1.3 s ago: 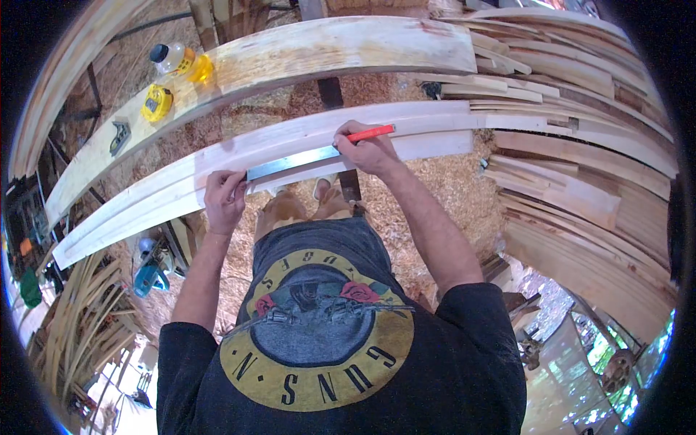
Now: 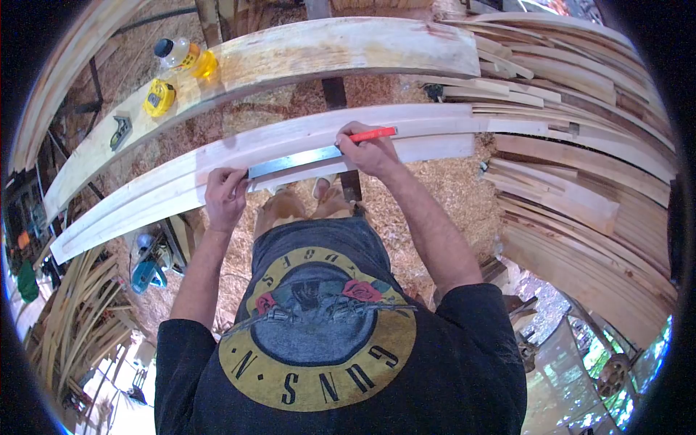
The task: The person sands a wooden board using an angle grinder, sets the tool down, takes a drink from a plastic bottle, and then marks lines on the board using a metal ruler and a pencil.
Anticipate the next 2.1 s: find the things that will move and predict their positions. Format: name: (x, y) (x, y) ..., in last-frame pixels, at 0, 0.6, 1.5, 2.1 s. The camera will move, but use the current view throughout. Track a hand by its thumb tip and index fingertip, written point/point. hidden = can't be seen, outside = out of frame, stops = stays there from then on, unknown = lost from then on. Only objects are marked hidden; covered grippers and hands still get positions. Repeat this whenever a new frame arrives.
red carpenter pencil: (370, 135) (400, 129) (395, 132) (393, 133)
right hand: (339, 140)/(341, 142) (364, 130)/(364, 132) stops

